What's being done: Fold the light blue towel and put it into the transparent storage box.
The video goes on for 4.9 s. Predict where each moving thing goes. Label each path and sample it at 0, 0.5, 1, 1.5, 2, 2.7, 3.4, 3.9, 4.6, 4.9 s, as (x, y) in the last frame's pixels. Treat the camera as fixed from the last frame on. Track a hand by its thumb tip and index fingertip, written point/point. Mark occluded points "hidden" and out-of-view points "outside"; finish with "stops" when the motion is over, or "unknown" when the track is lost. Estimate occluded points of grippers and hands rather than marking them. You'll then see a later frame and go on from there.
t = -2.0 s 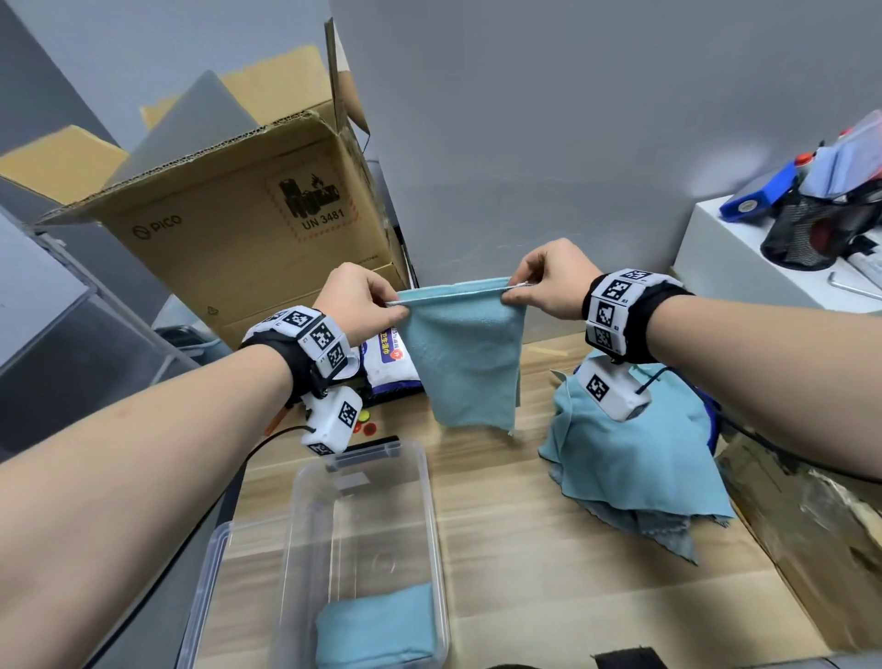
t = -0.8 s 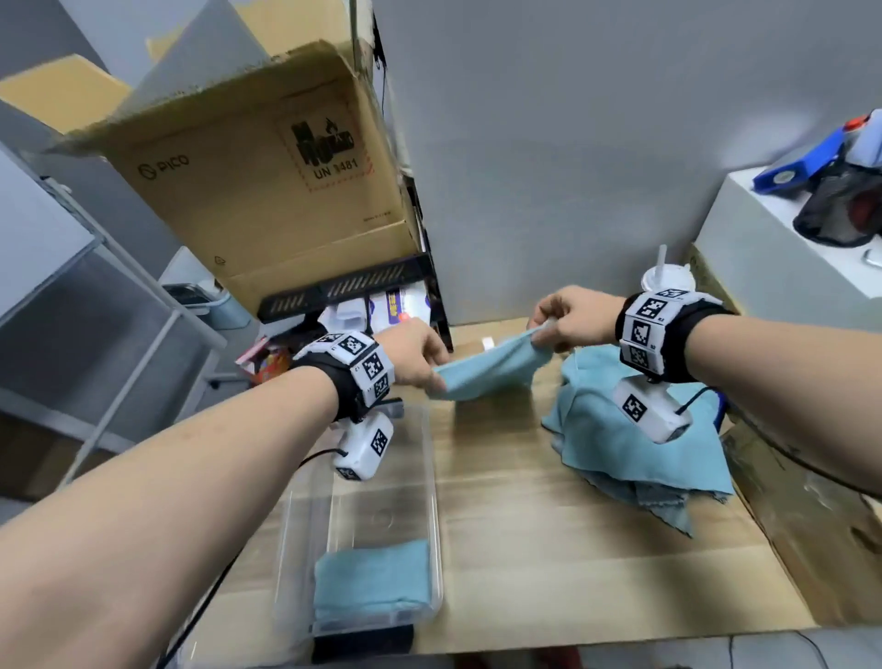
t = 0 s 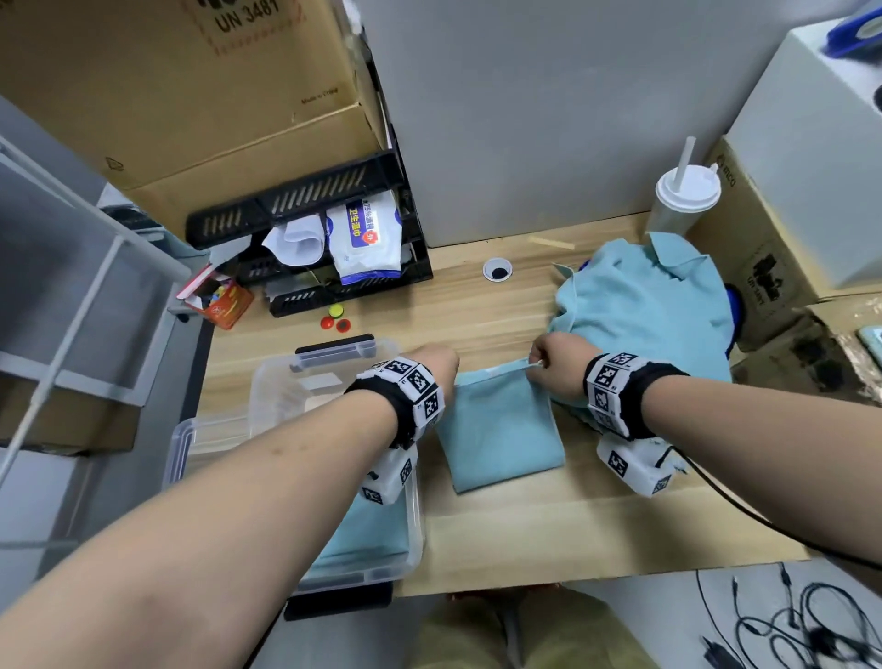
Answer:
light blue towel: (500, 428) (503, 418) (494, 417) (495, 403) (512, 431) (519, 426) (526, 399) (390, 312) (297, 396) (328, 431)
left hand: (431, 394)/(438, 394) (449, 378)/(450, 364) (465, 439)/(467, 429) (490, 488)/(471, 448) (474, 426)/(475, 431) (482, 401)/(491, 377) (499, 389)/(488, 383) (375, 276)/(368, 282) (265, 355)/(257, 356) (277, 433)/(282, 405)
right hand: (533, 370)/(535, 369) (537, 355)/(530, 345) (524, 469)/(512, 417) (524, 434)/(522, 424) (541, 431)/(542, 423) (546, 413)/(546, 398) (546, 370)/(557, 377) (440, 310)/(444, 308) (347, 385)/(342, 384) (364, 403)/(367, 387)

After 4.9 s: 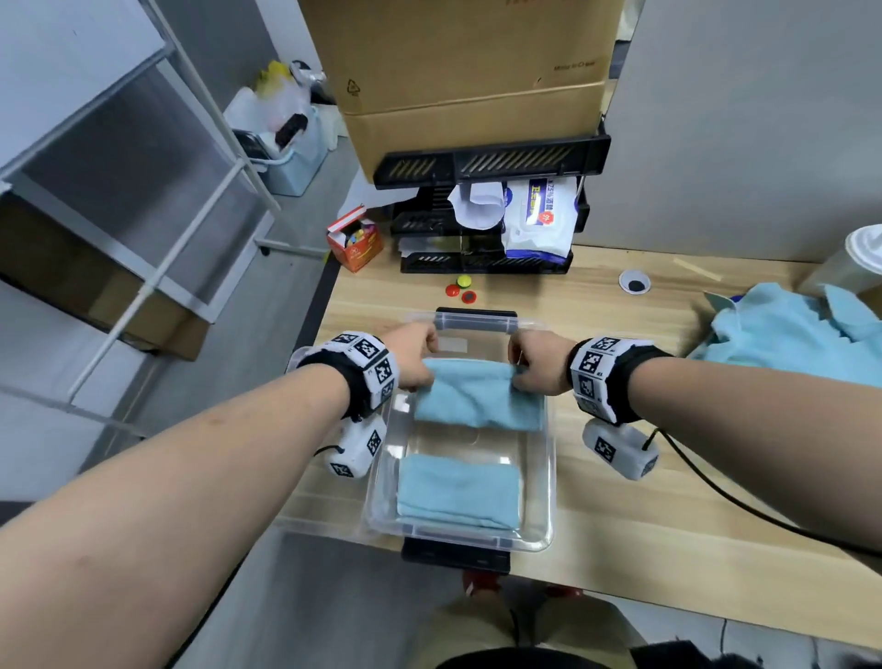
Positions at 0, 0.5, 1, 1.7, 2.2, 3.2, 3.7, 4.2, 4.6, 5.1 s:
light blue towel: (477, 395) (470, 426) (467, 438) stops
light blue towel: (797, 338) (797, 338) (797, 338) (797, 338) (797, 338) (834, 359) (819, 379) (748, 296) (675, 278) (684, 252)
left hand: (426, 383)/(434, 357) (421, 401)/(423, 393) (440, 416)/(448, 408) (445, 408)/(439, 402) (518, 325)/(506, 316) (614, 352)/(612, 347) (704, 315)/(729, 290) (703, 202)/(687, 202) (669, 159)/(639, 176) (645, 135)/(620, 161)
right hand: (515, 378)/(517, 362) (520, 428)/(502, 408) (513, 443)/(494, 424) (504, 436)/(502, 422) (567, 363)/(566, 360) (704, 370)/(703, 360) (751, 322)/(766, 312) (791, 203)/(827, 177) (769, 255)/(760, 254) (799, 234)/(808, 237)

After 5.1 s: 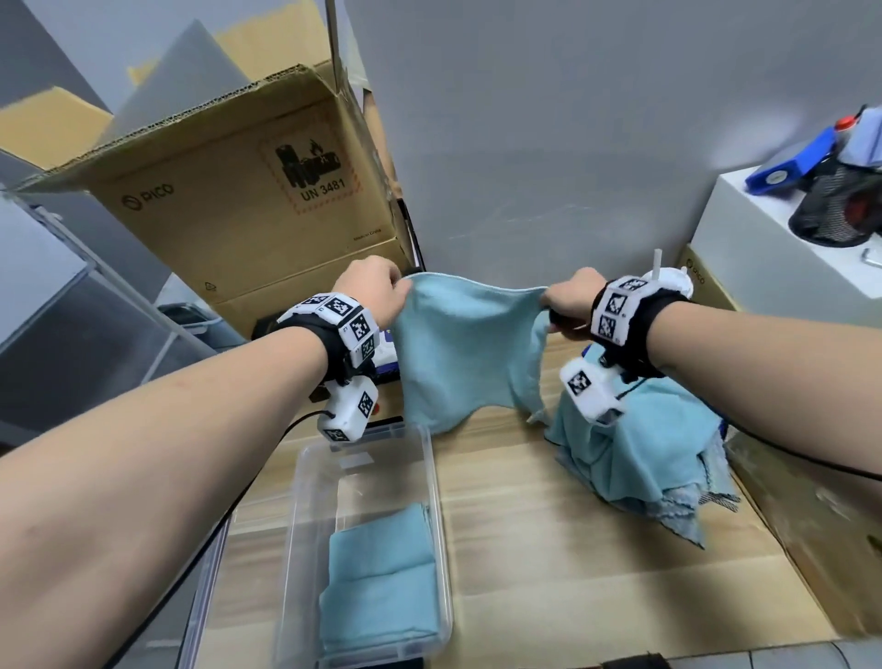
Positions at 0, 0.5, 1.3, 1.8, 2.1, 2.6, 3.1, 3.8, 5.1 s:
light blue towel: (469, 348) (483, 383) (476, 392) (482, 375) (489, 341) (485, 379) (476, 308) (439, 339) (447, 380)
left hand: (408, 279)/(397, 300) (476, 295)/(466, 317) (456, 330)/(455, 331) (442, 323)/(440, 327) (445, 308)/(441, 316) (461, 285)/(482, 282) (479, 240)/(471, 255) (314, 287)/(318, 290) (374, 295)/(372, 314)
right hand: (546, 312)/(546, 316) (479, 300)/(491, 299) (532, 333)/(526, 329) (513, 306)/(535, 317) (534, 272)/(536, 265) (504, 289)/(501, 287) (495, 314)/(511, 286) (519, 330)/(529, 318) (517, 311)/(539, 304)

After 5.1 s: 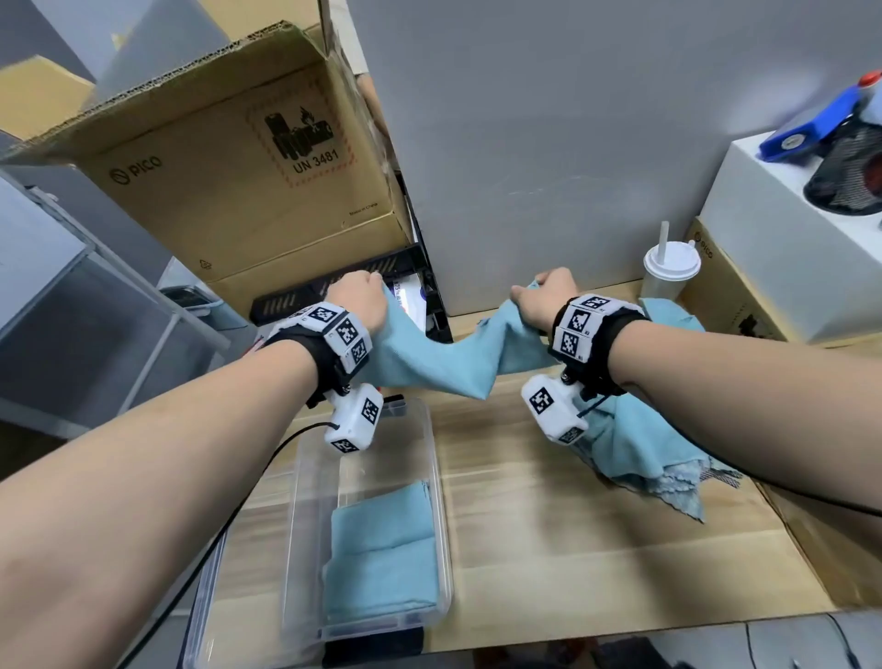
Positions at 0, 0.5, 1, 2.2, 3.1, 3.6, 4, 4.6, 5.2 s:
light blue towel: (448, 359) (447, 352) (451, 368) (452, 339) (474, 375) (468, 371) (498, 355) (485, 366) (485, 366)
left hand: (371, 271)/(370, 292) (321, 304)/(318, 320) (379, 326)/(353, 333) (348, 311)/(350, 318) (448, 297)/(446, 321) (437, 301)/(439, 318) (485, 320)/(497, 335) (463, 339)/(456, 330) (471, 336)/(476, 330)
right hand: (518, 286)/(541, 279) (515, 343)/(531, 359) (520, 338)/(539, 344) (551, 328)/(555, 327) (467, 323)/(460, 325) (463, 337)/(461, 346) (474, 306)/(481, 324) (479, 341)/(474, 357) (477, 334)/(484, 350)

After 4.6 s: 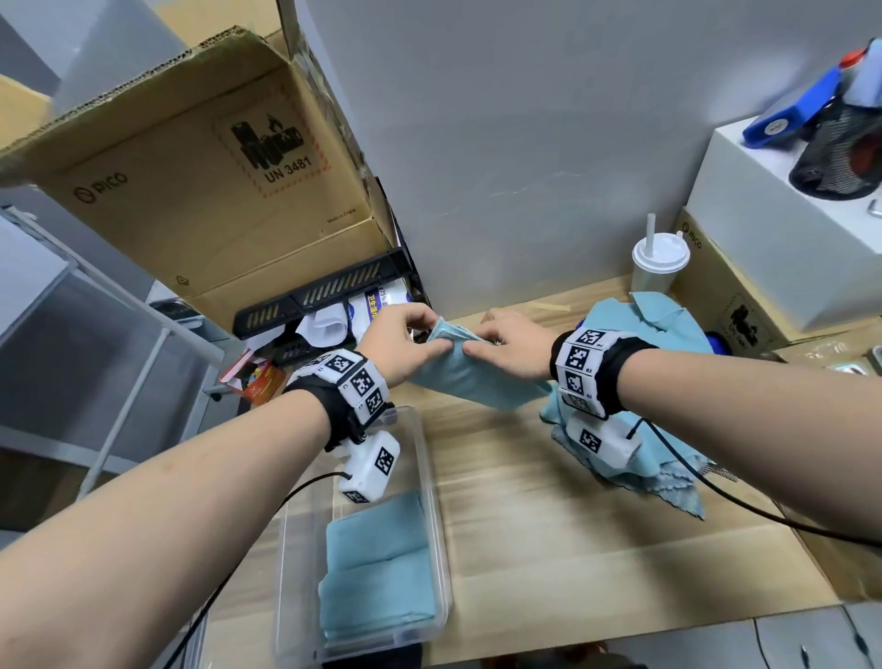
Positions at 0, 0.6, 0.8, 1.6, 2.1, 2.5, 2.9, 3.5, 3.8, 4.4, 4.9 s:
light blue towel: (471, 372) (471, 373) (469, 384) (454, 351) (455, 352) (447, 353) (456, 345) (448, 364) (433, 363) (375, 421) (368, 553)
left hand: (448, 346)/(441, 337) (456, 342)/(460, 336) (458, 344)/(457, 337) (407, 314)/(379, 327) (419, 341)/(428, 337) (414, 345)/(418, 341) (406, 369)/(418, 358) (403, 367)/(409, 360) (375, 368)/(375, 356) (337, 425)/(331, 424) (323, 576)/(329, 532)
right hand: (464, 347)/(459, 364) (462, 340)/(469, 357) (459, 357)/(466, 360) (506, 310)/(505, 312) (487, 315)/(479, 332) (487, 349)/(484, 350) (517, 351)/(485, 334) (485, 357)/(477, 342) (482, 358)/(485, 350) (406, 408)/(413, 407) (388, 552)/(377, 529)

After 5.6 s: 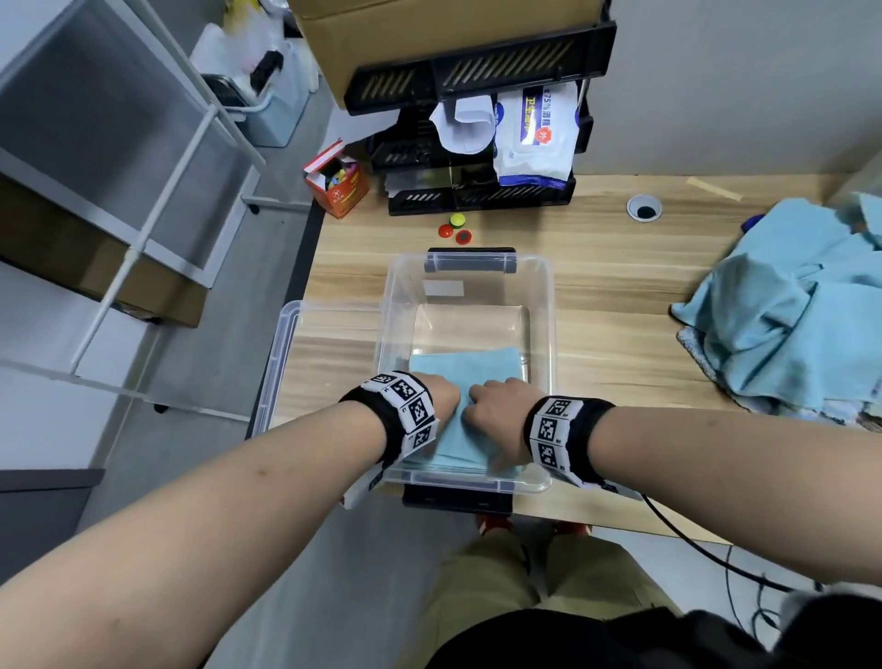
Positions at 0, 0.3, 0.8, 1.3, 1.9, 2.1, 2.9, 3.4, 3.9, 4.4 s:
light blue towel: (792, 306) (792, 306) (792, 306) (792, 306) (796, 294) (790, 291) (664, 237) (607, 258) (661, 261) (640, 226)
left hand: (421, 441)/(427, 421) (423, 442)/(425, 434) (434, 453)/(432, 449) (533, 314)/(519, 312) (704, 292)/(684, 294) (720, 292)/(708, 270) (714, 202)/(713, 159) (638, 188)/(645, 170) (693, 132)/(705, 142) (614, 34)/(607, 60)
right hand: (494, 464)/(480, 424) (508, 467)/(490, 441) (507, 447)/(503, 454) (572, 342)/(568, 340) (824, 315)/(842, 308) (823, 240)/(834, 261) (743, 149)/(738, 166) (739, 179)/(780, 199) (741, 147)/(776, 161) (807, 186)/(848, 184)

